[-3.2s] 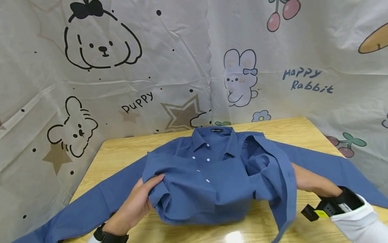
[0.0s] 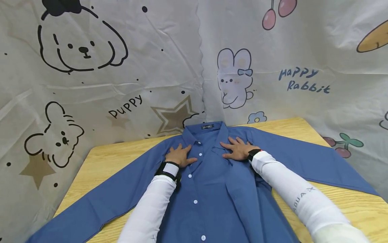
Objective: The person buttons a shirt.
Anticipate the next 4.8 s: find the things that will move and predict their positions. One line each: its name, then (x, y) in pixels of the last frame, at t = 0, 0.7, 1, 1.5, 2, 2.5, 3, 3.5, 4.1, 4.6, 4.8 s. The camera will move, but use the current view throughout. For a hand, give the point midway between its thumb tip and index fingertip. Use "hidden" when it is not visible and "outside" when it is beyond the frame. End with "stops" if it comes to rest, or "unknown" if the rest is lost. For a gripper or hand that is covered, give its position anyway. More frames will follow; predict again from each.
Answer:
left hand: (190, 151) (190, 144) (189, 142) (189, 142) (186, 139) (186, 149) (185, 154) (187, 155) (191, 156) (194, 157) (196, 158)

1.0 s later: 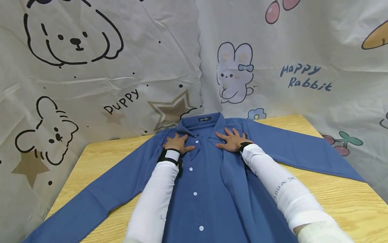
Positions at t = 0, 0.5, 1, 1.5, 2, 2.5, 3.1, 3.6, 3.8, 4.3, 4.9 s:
blue button-up shirt: (207, 177) (207, 178) (207, 180) (207, 182) (206, 182) (206, 183) (207, 185) (209, 185) (210, 185) (211, 185) (213, 184)
left hand: (188, 140) (187, 139) (184, 136) (185, 147) (183, 152) (185, 153) (189, 154) (193, 155) (194, 156) (196, 155) (206, 140)
right hand: (212, 138) (211, 138) (191, 162) (180, 235) outside (176, 238) outside outside outside outside (228, 225)

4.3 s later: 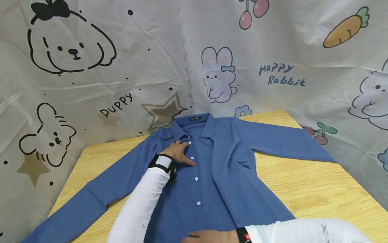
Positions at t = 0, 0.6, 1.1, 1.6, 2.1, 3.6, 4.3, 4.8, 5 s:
left hand: (188, 151) (197, 137) (197, 135) (192, 119) (188, 119) (213, 208) (234, 219) (235, 217) (235, 232)
right hand: outside (216, 209) (228, 205) (228, 203) (211, 196) (224, 178) (225, 182) stops

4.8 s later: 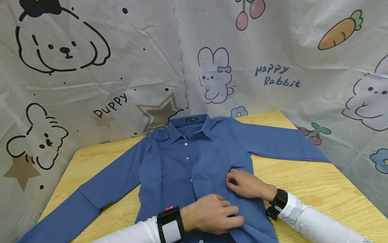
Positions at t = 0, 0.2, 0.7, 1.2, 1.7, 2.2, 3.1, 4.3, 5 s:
left hand: (232, 219) (233, 234) outside (216, 236) (200, 201) unknown
right hand: (222, 183) (223, 183) (234, 182) (232, 178) (220, 166) (219, 152) (224, 152) (198, 134) (196, 137)

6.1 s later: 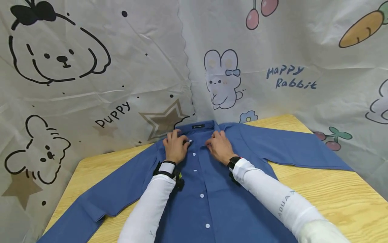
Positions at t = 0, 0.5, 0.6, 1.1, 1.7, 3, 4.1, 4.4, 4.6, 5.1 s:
left hand: (185, 141) (187, 136) (188, 137) (188, 142) (189, 143) (194, 141) (193, 145) stops
right hand: (202, 144) (203, 134) (202, 134) (210, 130) (214, 132) (198, 139) (195, 144) stops

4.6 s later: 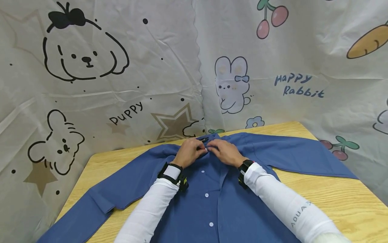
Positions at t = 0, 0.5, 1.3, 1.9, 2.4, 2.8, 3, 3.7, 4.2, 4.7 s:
left hand: (202, 150) (202, 148) (202, 148) (203, 147) (202, 149) (202, 149) (202, 147) (202, 146) (202, 144) (196, 141)

